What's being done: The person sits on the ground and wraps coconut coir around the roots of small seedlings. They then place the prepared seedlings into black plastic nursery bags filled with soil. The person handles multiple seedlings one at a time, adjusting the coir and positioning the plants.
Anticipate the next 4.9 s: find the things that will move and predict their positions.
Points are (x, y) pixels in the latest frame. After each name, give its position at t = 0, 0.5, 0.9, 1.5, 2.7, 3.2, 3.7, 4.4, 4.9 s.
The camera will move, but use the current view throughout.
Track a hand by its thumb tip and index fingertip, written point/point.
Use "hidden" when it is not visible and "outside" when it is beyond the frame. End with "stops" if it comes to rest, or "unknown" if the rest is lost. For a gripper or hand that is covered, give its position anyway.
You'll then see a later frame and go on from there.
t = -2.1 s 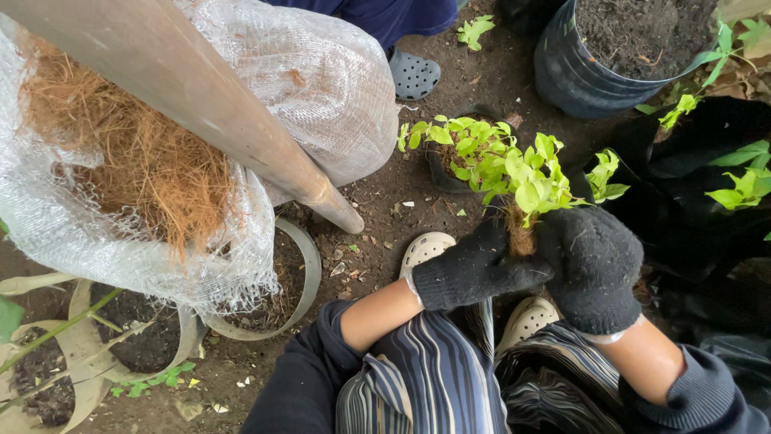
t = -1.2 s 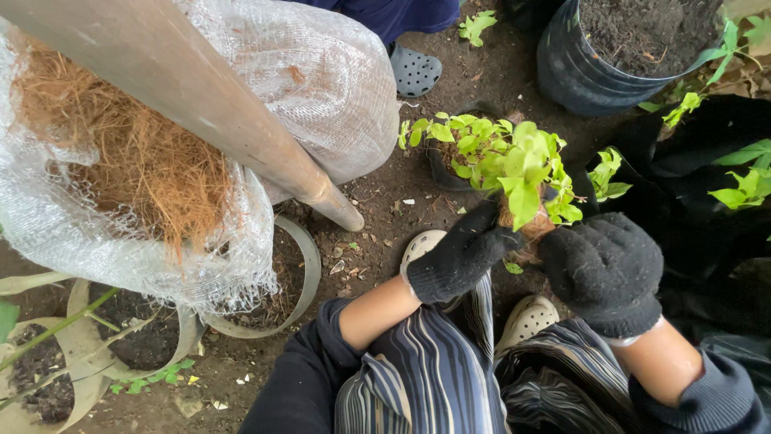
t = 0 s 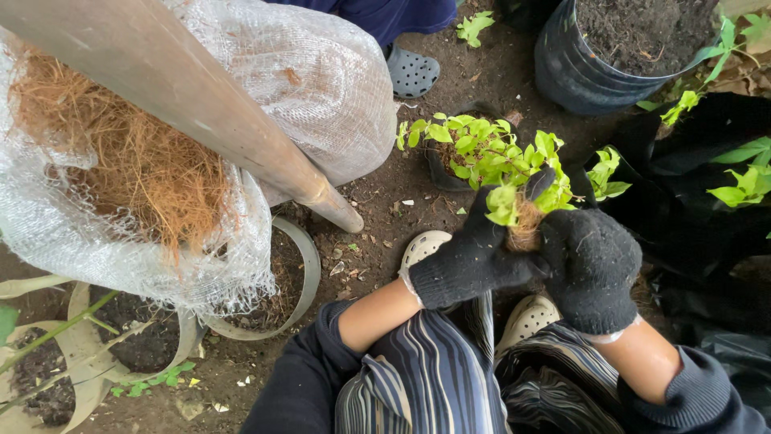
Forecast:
seedling with coir-wrapped roots: (519, 219) (521, 204) (491, 195) (527, 206) (532, 214) (493, 187) (537, 209) (524, 212) (547, 203)
left hand: (540, 259)/(529, 186) (524, 261)/(531, 210) (497, 237)/(503, 195) (514, 244)/(526, 206) (537, 274)/(531, 198) (507, 229)/(495, 179) (522, 244)/(528, 189) (518, 248)/(523, 202) (529, 249)/(531, 192)
right hand: (542, 235)/(550, 224) (546, 232)/(546, 226) (527, 253)/(525, 230) (530, 264)/(536, 253) (552, 226)/(557, 221) (507, 269)/(507, 246) (542, 245)/(544, 236) (545, 234)/(560, 210) (555, 250)/(552, 247)

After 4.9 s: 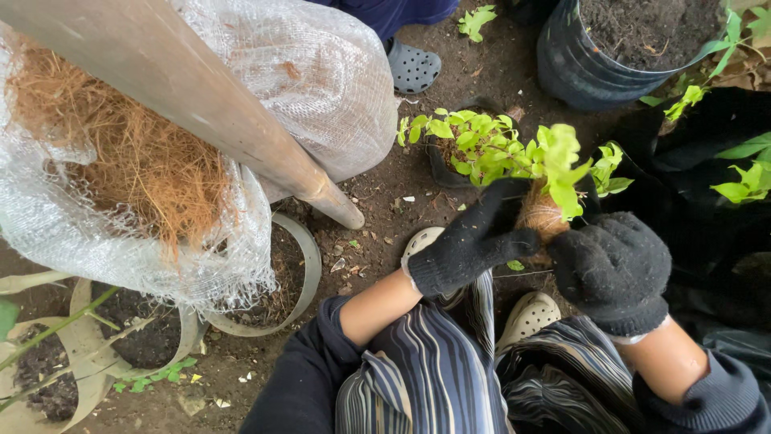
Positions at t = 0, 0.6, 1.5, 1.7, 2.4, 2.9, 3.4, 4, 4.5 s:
seedling with coir-wrapped roots: (548, 199) (551, 214) (529, 206) (512, 202) (511, 196) (523, 210) (514, 219) (513, 196) (536, 192)
left hand: (530, 245)/(532, 188) (530, 256)/(532, 185) (537, 259)/(540, 210) (521, 247)/(521, 188) (496, 248)/(515, 226) (497, 214)/(522, 203) (513, 238)/(527, 210) (513, 233)/(517, 194) (523, 231)/(525, 182)
right hand: (557, 246)/(553, 243) (578, 225)/(578, 223) (565, 214)/(567, 211) (545, 236)/(554, 219) (527, 268)/(530, 255) (559, 235)/(563, 228) (554, 229)/(566, 213) (544, 246)/(550, 237) (533, 251)/(537, 241)

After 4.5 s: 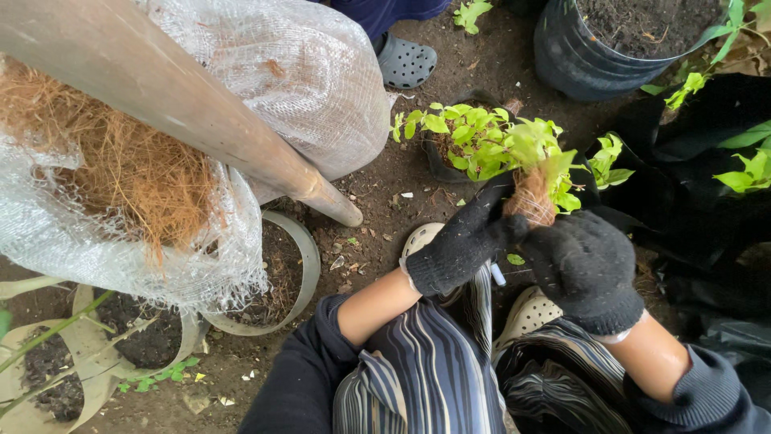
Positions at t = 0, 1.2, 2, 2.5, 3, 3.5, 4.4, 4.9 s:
seedling with coir-wrapped roots: (534, 183) (522, 205) (499, 191) (515, 191) (524, 204) (522, 206) (516, 202) (512, 192)
small spool of white thread: (498, 275) (505, 277) (515, 266) (529, 265) (528, 263) (528, 261) (527, 255) (527, 252)
left hand: (520, 224)/(522, 173) (529, 256)/(528, 192) (506, 227)/(511, 186) (527, 237)/(528, 195) (533, 257)/(541, 204) (524, 245)/(538, 209) (524, 244)/(533, 199) (520, 235)/(517, 199)
right hand: (531, 244)/(534, 234) (547, 216)/(551, 208) (561, 201)/(565, 197) (536, 247)/(539, 233) (560, 221)/(563, 219) (552, 226)/(555, 221) (564, 206)/(570, 204) (556, 212)/(559, 207)

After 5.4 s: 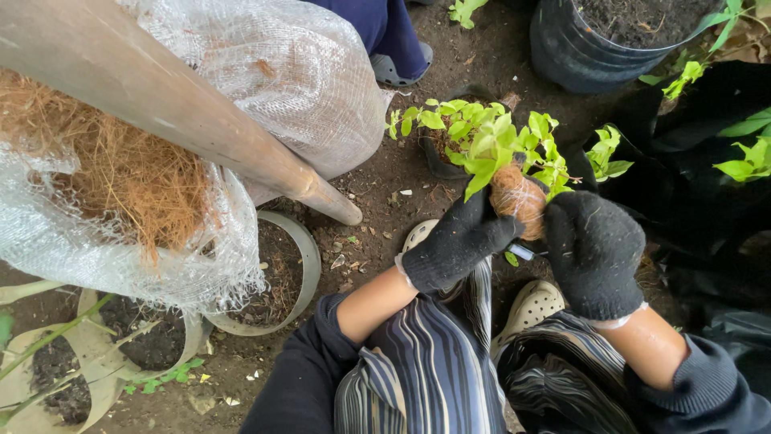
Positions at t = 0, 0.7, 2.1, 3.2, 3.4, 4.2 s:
seedling with coir-wrapped roots: (507, 184) (518, 186) (515, 204) (496, 182) (499, 186) (487, 191)
left hand: (515, 227)/(517, 173) (532, 244)/(535, 198) (527, 252)/(531, 187) (494, 210)/(492, 177) (500, 218)/(505, 203) (499, 228)/(505, 214)
right hand: (549, 215)/(552, 211) (538, 230)/(538, 217) (542, 225)/(548, 210) (543, 217)/(545, 210) (546, 217)/(550, 210) (533, 212)/(538, 207)

